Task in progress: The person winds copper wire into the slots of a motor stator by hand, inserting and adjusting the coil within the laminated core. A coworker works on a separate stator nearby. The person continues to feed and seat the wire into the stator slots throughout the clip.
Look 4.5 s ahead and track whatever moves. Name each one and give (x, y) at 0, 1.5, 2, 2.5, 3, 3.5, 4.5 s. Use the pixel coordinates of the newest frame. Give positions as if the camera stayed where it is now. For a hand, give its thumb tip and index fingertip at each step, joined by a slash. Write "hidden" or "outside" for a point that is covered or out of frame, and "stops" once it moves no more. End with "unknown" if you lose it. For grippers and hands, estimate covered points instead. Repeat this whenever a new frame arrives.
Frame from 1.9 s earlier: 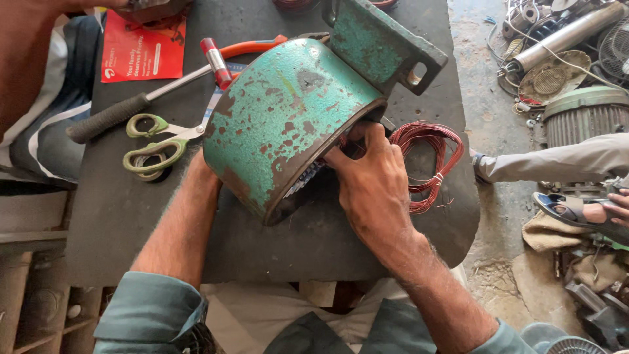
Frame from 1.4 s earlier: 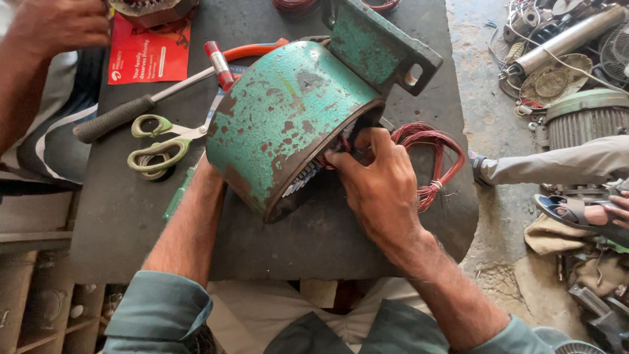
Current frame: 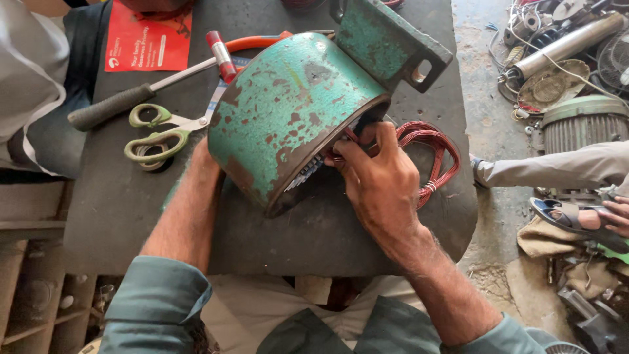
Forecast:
left hand: (243, 61)/(278, 45) (250, 68)/(280, 58) (255, 74)/(273, 62) (260, 77)/(274, 62) (260, 74)/(277, 58) (252, 78)/(270, 66) (265, 83)/(275, 65)

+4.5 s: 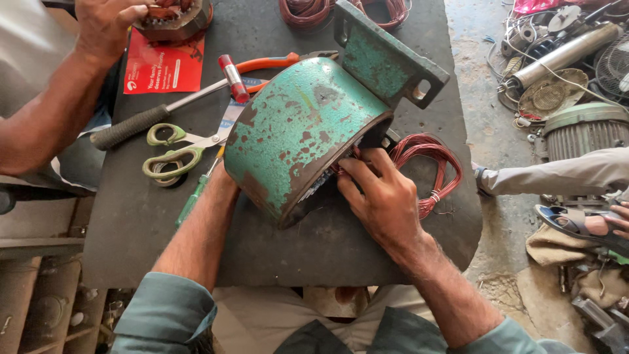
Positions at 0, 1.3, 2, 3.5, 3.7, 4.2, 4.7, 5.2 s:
left hand: (272, 101)/(282, 84) (268, 96)/(282, 83) (267, 106)/(280, 94) (265, 118)/(270, 110) (263, 118)/(269, 109) (263, 120)/(268, 112) (262, 120)/(267, 112) (268, 93)/(278, 81)
right hand: (342, 177)/(343, 161) (345, 179)/(325, 156) (337, 182)/(333, 166) (348, 179)/(334, 160) (336, 178)/(335, 161) (342, 179)/(351, 169) (342, 171)/(345, 158) (346, 172)/(344, 153)

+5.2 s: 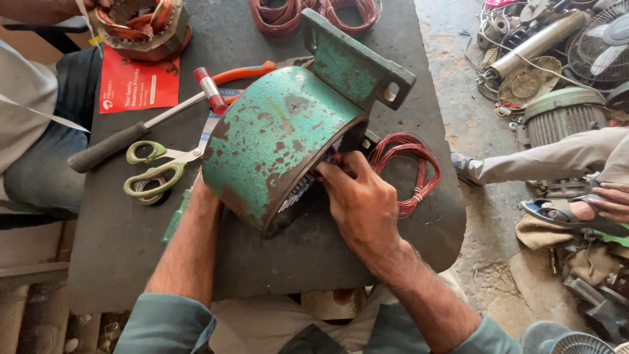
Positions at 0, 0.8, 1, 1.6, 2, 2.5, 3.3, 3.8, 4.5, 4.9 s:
green motor stator housing: (283, 146) (284, 151) (284, 152) (288, 157) (289, 155) (288, 155) (286, 148) stops
copper wire winding coil: (328, 164) (328, 164) (326, 168) (324, 181) (333, 173) (332, 170) (336, 165) (314, 180) (326, 167) (325, 172)
right hand: (325, 182)/(321, 164) (324, 187)/(311, 171) (336, 190)/(310, 167) (322, 192)/(328, 182) (328, 188)/(330, 172) (320, 187)/(316, 170) (314, 186)/(315, 170) (306, 197)/(312, 180) (320, 192)/(319, 172) (319, 190)/(326, 173)

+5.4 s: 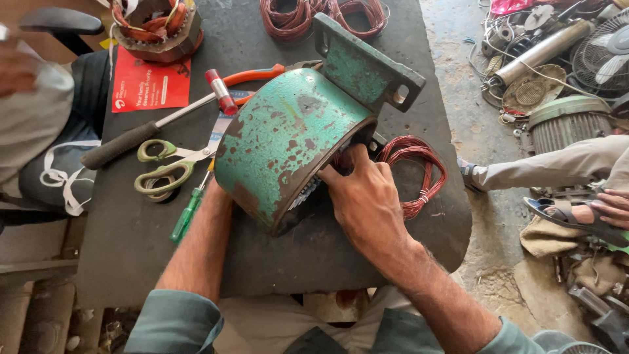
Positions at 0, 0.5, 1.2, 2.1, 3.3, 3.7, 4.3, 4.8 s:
right hand: (334, 185)/(319, 165) (332, 185)/(332, 170) (332, 179)/(334, 164) (324, 177)/(323, 157) (329, 188)/(329, 173) (325, 188)/(324, 170) (325, 184)/(330, 170) (334, 182)/(335, 168)

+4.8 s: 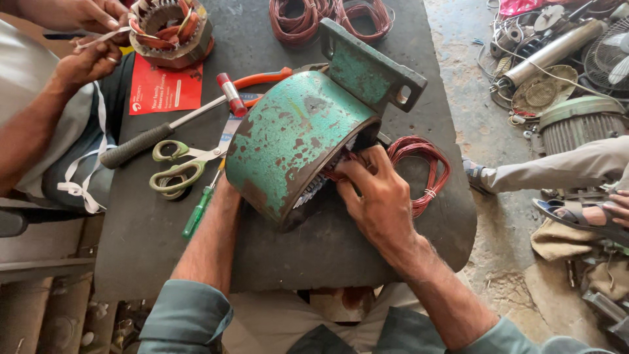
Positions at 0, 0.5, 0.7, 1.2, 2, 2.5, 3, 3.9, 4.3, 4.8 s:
copper wire winding coil: (339, 167) (345, 163) (343, 165) (351, 162) (351, 165) (344, 166) (348, 167) (346, 167) (346, 163) (352, 160)
left hand: (255, 112)/(276, 98) (267, 103)/(282, 87) unknown
right hand: (340, 181)/(341, 168) (342, 180)/(341, 165) (341, 177)/(341, 163) (335, 186)/(328, 166) (334, 184)/(330, 157) (339, 180)/(340, 162) (348, 185)/(346, 167) (348, 188)/(351, 173) (343, 180)/(349, 171) (344, 180)/(341, 164)

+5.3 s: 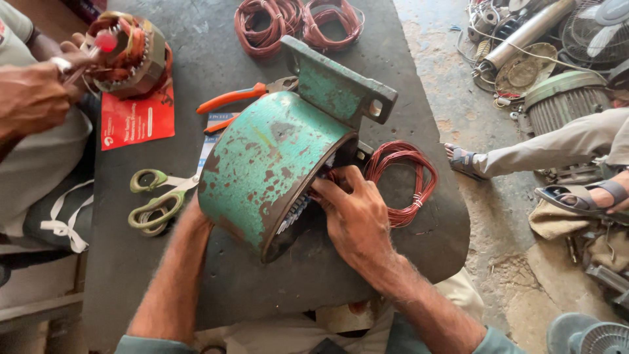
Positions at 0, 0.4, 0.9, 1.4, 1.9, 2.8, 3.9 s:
copper wire winding coil: (325, 180) (327, 172) (330, 172) (323, 176) (312, 188) (320, 177) (314, 186)
right hand: (319, 198)/(314, 180) (322, 190)/(318, 176) (309, 197)/(309, 178) (317, 205)/(311, 184) (307, 207)/(305, 183) (316, 204)/(324, 187) (315, 203)/(308, 188)

